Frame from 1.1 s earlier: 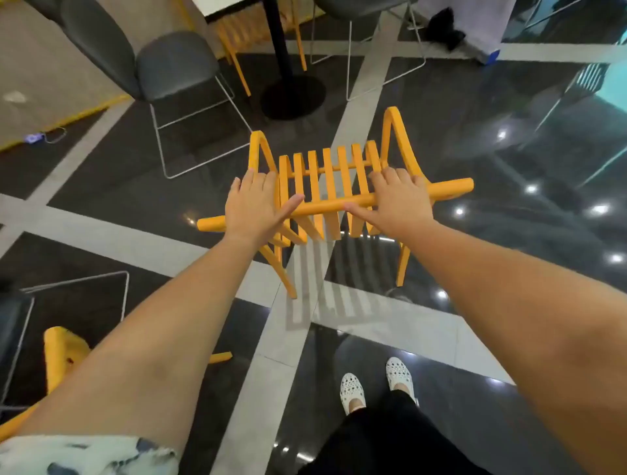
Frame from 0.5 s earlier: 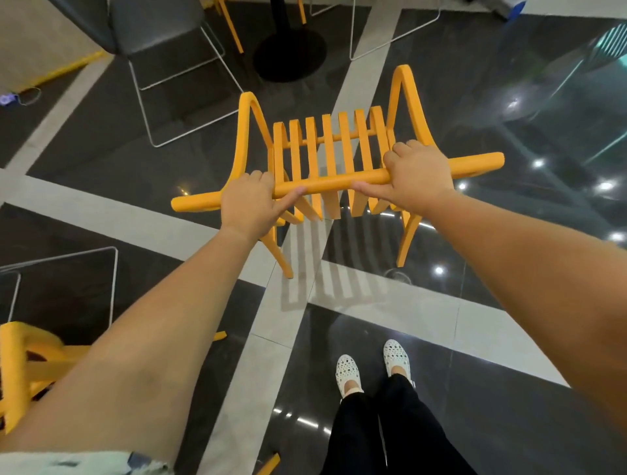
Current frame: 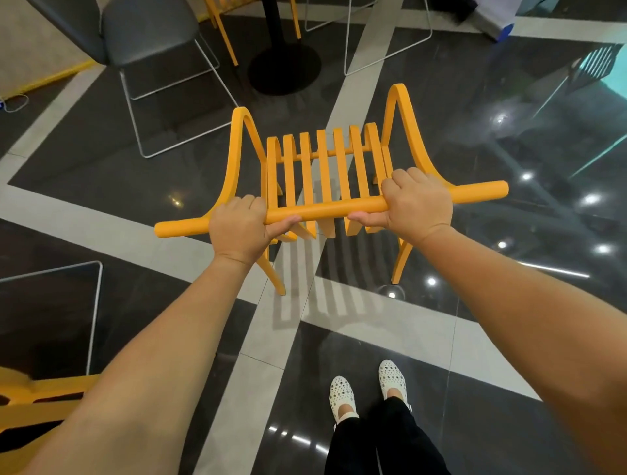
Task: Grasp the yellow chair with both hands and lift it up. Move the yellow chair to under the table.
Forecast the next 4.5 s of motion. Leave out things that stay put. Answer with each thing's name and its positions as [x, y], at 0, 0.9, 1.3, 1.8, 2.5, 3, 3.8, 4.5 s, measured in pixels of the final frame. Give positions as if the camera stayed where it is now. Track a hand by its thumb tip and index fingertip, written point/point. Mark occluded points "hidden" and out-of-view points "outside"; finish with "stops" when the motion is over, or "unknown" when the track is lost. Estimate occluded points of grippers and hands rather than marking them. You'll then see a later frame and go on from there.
yellow slatted armchair: [326, 196] [327, 165] [339, 116] [355, 56] outside outside outside outside
left hand: [295, 210]/[258, 223] [302, 180]/[267, 194] [314, 128]/[278, 148] [335, 64]/[301, 92] outside/[320, 25] outside outside outside
right hand: [352, 211]/[395, 199] [358, 178]/[399, 171] [365, 129]/[402, 123] [376, 66]/[408, 64] outside outside outside outside

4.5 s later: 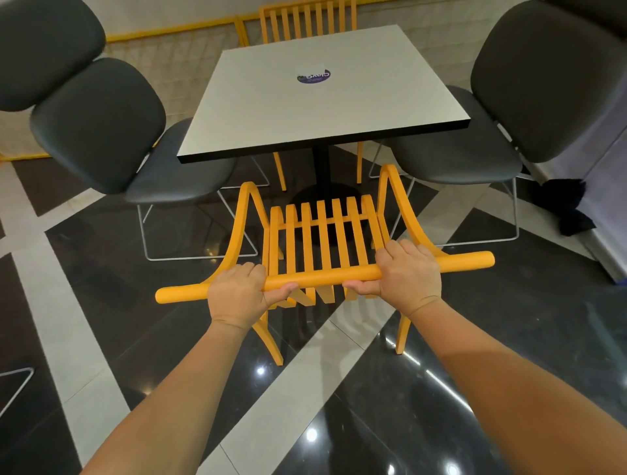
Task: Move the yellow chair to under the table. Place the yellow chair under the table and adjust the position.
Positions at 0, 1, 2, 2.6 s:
yellow slatted armchair: [325, 259] [330, 242] [322, 227] [326, 210]
left hand: [293, 275]/[256, 290] [313, 255]/[276, 273] [284, 237]/[251, 253] [294, 218]/[262, 236]
right hand: [346, 277]/[387, 266] [363, 251]/[402, 244] [332, 241]/[370, 237] [339, 220]/[376, 217]

